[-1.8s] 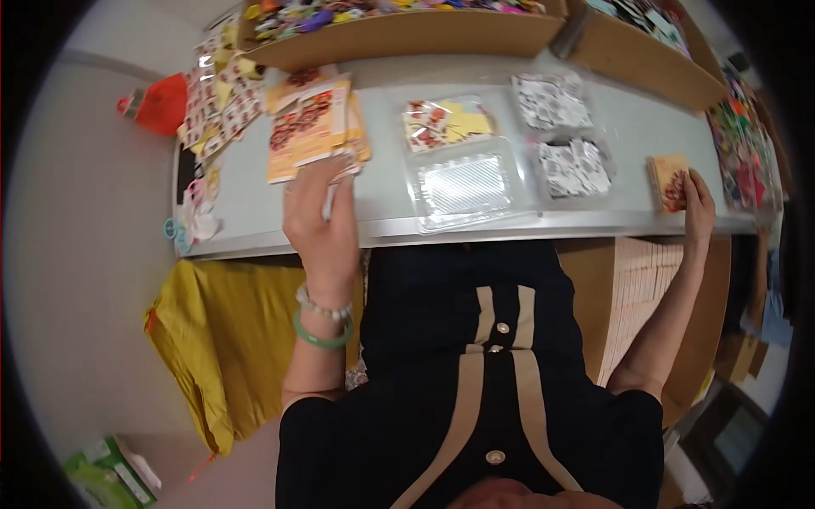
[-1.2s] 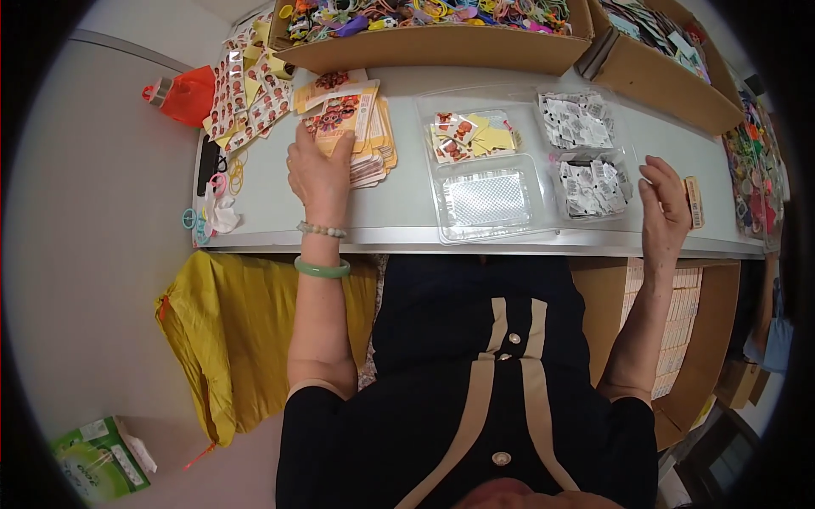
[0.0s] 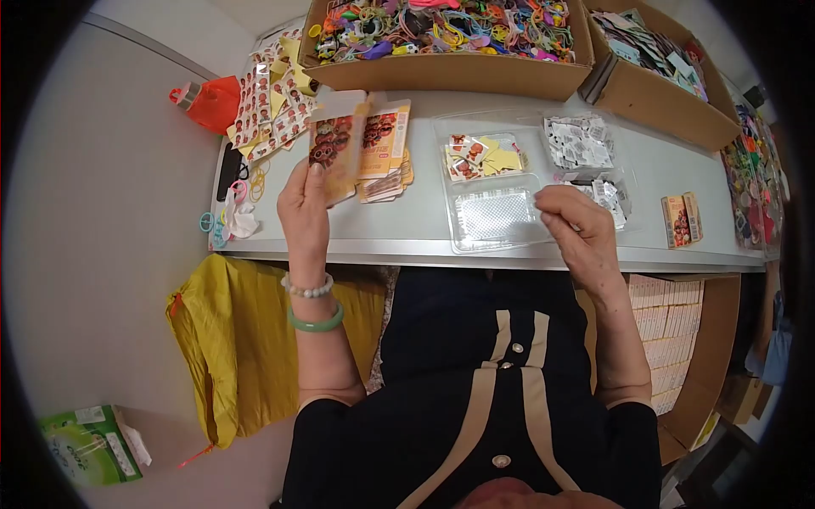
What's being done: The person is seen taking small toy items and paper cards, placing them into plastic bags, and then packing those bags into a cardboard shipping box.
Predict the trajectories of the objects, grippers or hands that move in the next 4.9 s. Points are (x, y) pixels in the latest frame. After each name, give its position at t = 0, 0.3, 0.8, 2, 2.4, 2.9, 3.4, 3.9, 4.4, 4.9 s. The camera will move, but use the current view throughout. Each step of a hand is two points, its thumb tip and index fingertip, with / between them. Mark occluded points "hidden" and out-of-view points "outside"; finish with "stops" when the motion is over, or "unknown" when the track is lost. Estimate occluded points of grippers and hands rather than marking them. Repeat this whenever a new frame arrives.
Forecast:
small orange printed box: (336, 150) (428, 182) (471, 243) (492, 292) (497, 292) (496, 305) (504, 309) (509, 305) (507, 307) (501, 300)
left hand: (320, 167)/(326, 158) (398, 194)/(407, 177) (469, 244)/(493, 222) (494, 302)/(500, 279) (482, 288)/(483, 266) (478, 299)/(478, 280) (492, 302)/(492, 263) (498, 304)/(503, 286) (497, 303)/(500, 281) (480, 280)/(490, 263)
right hand: (550, 213)/(543, 203) (472, 210)/(464, 199) (514, 248)/(520, 220) (514, 292)/(513, 280) (516, 288)/(517, 273) (516, 302)/(513, 286) (520, 297)/(519, 282) (523, 285)/(518, 274) (535, 302)/(518, 280) (526, 287)/(518, 271)

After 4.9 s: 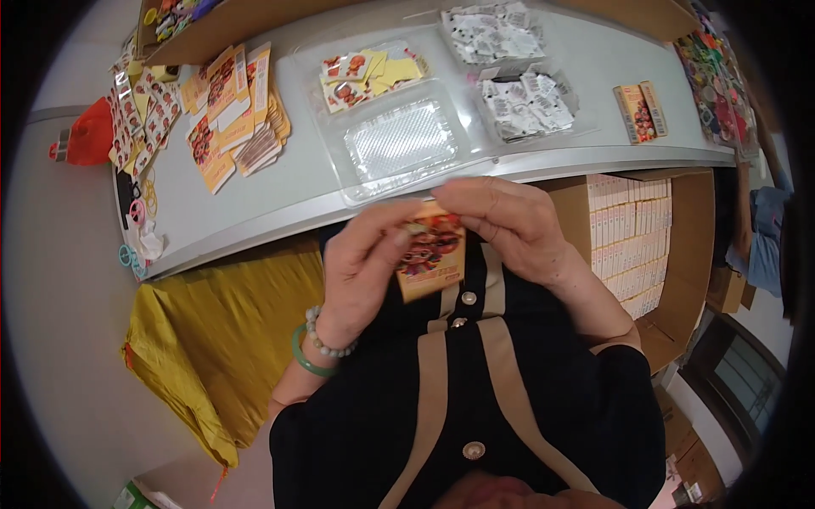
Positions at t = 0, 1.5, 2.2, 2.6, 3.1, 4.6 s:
small orange printed box: (430, 252) (411, 94) (413, 87) (417, 94) (403, 94) (392, 101)
left hand: (398, 231)/(405, 206) (402, 108)/(409, 85) (404, 99)/(410, 78) (407, 108)/(414, 82) (396, 110)/(400, 79) (384, 120)/(388, 96)
right hand: (460, 226)/(443, 209) outside outside outside outside outside

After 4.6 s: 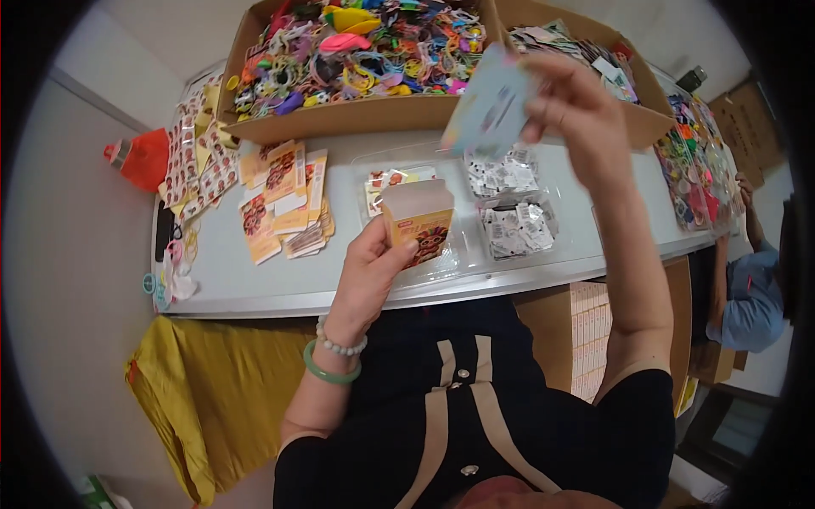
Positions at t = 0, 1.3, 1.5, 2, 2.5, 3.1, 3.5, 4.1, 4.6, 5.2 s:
small orange printed box: (420, 227) (406, 225) (410, 225) (427, 229) (425, 231) (440, 236) (445, 241) (449, 245) stops
light blue card packet: (490, 104) (400, 208) (404, 208) (418, 210) (424, 214) (442, 221) (447, 226) stops
small pink plastic toy: hidden (447, 75) (454, 64) (418, 189) hidden hidden hidden hidden hidden hidden
small black and white sachet: hidden hidden hidden hidden hidden (510, 207) (505, 209) (492, 204) (491, 210) (466, 236)
left hand: (413, 241)/(417, 222) (400, 239)/(405, 228) (401, 239)/(407, 229) (420, 243)/(427, 220) (428, 250)/(429, 222) (438, 252)/(437, 222) (441, 255)/(442, 226) (442, 257)/(446, 230) (443, 257)/(447, 232) (455, 264)/(458, 239)
right hand: (533, 106)/(521, 66) (456, 76)/(453, 73) (459, 64)/(457, 60) (442, 185)/(434, 179) (523, 204)/(512, 194) (538, 211)/(537, 210) (519, 228)/(513, 219) (510, 220)/(506, 211) (508, 223)/(504, 215) (488, 240)/(483, 222)

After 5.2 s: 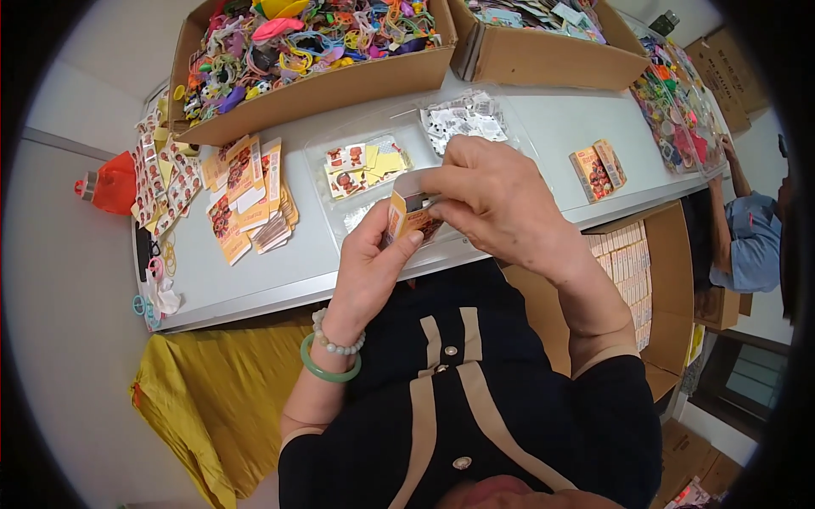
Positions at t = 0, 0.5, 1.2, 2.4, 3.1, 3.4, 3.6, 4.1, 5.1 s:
small orange printed box: (413, 214) (402, 213) (281, 237) (358, 222) (376, 217) (324, 205) (326, 210) (336, 212) (346, 217)
light blue card packet: (402, 198) (397, 201) (270, 223) hidden hidden (318, 196) (321, 200) (333, 203) (341, 204)
yellow-backed sticker: hidden hidden (368, 160) (400, 196) hidden hidden hidden hidden hidden
left hand: (419, 232)/(421, 205) (393, 229)/(391, 197) (278, 250)/(268, 222) (355, 251)/(350, 225) (376, 241)/(376, 211) (328, 229)/(321, 196) (326, 233)/(321, 199) (335, 235)/(335, 206) (344, 238)/(345, 210)
right hand: (449, 202)/(439, 183) (453, 172)/(445, 173) (380, 165)/(379, 160) (405, 179)/(408, 176) (402, 195)/(373, 187) (395, 144)/(381, 138) (387, 116)/(376, 108) (390, 29)/(386, 17) (426, 13)/(418, 7)

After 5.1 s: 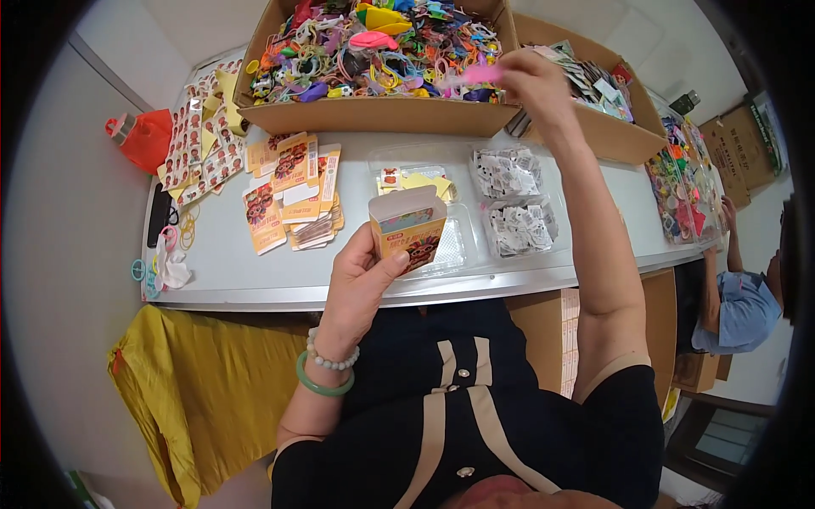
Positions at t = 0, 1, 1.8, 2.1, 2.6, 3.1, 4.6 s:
small orange printed box: (410, 233) (426, 233) (423, 232) (431, 238) (434, 256) (446, 306) (445, 337)
light blue card packet: (407, 220) (423, 219) (420, 218) (430, 226) hidden hidden hidden
pale pink cord toy: (474, 78) (479, 60) (518, 71) (437, 165) (431, 245) (446, 306) hidden
left hand: (406, 251)/(408, 226) (420, 251)/(423, 231) (419, 250)/(421, 229) (426, 258)/(428, 238) (432, 272)/(433, 247) (437, 329)/(440, 294) (431, 318)/(435, 309)
right hand: (506, 71)/(499, 64) (493, 43)/(483, 49) (510, 45)/(504, 56) (456, 162)/(450, 151) (455, 244)/(451, 228) (484, 291)/(467, 286) (459, 317)/(453, 312)

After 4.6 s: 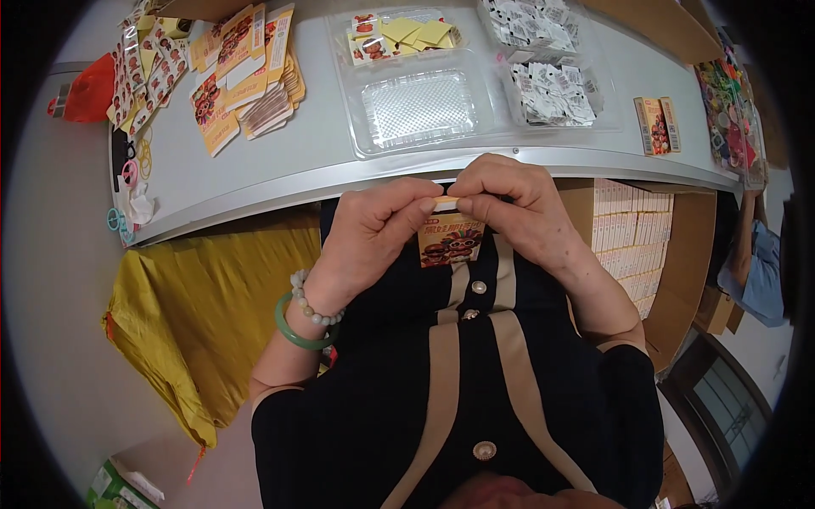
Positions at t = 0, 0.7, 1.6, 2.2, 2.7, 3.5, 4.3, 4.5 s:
small orange printed box: (669, 125) (669, 125) (669, 125) (658, 146) (634, 133) (655, 158) (632, 277) (649, 340)
small orange printed box: (651, 126) (651, 126) (651, 126) (651, 126) (629, 133) (646, 164) (627, 285) (650, 335)
small orange printed box: (450, 233) (450, 240) (658, 119) (656, 119) (613, 105) (643, 137) (628, 259) (646, 342)
left hand: (429, 207)/(434, 194) (428, 236)/(437, 212) (485, 245)/(500, 233) (624, 181)/(601, 133) (632, 147)/(622, 131) (639, 160)/(636, 114) (600, 259)/(610, 207) (557, 249)/(562, 223)
right hand: (468, 206)/(460, 198) (466, 227)/(457, 210) (658, 119)/(658, 120) (664, 121)/(654, 121) (618, 112)/(624, 101) (616, 157)/(644, 133) (619, 278)/(619, 266) (642, 329)/(650, 342)

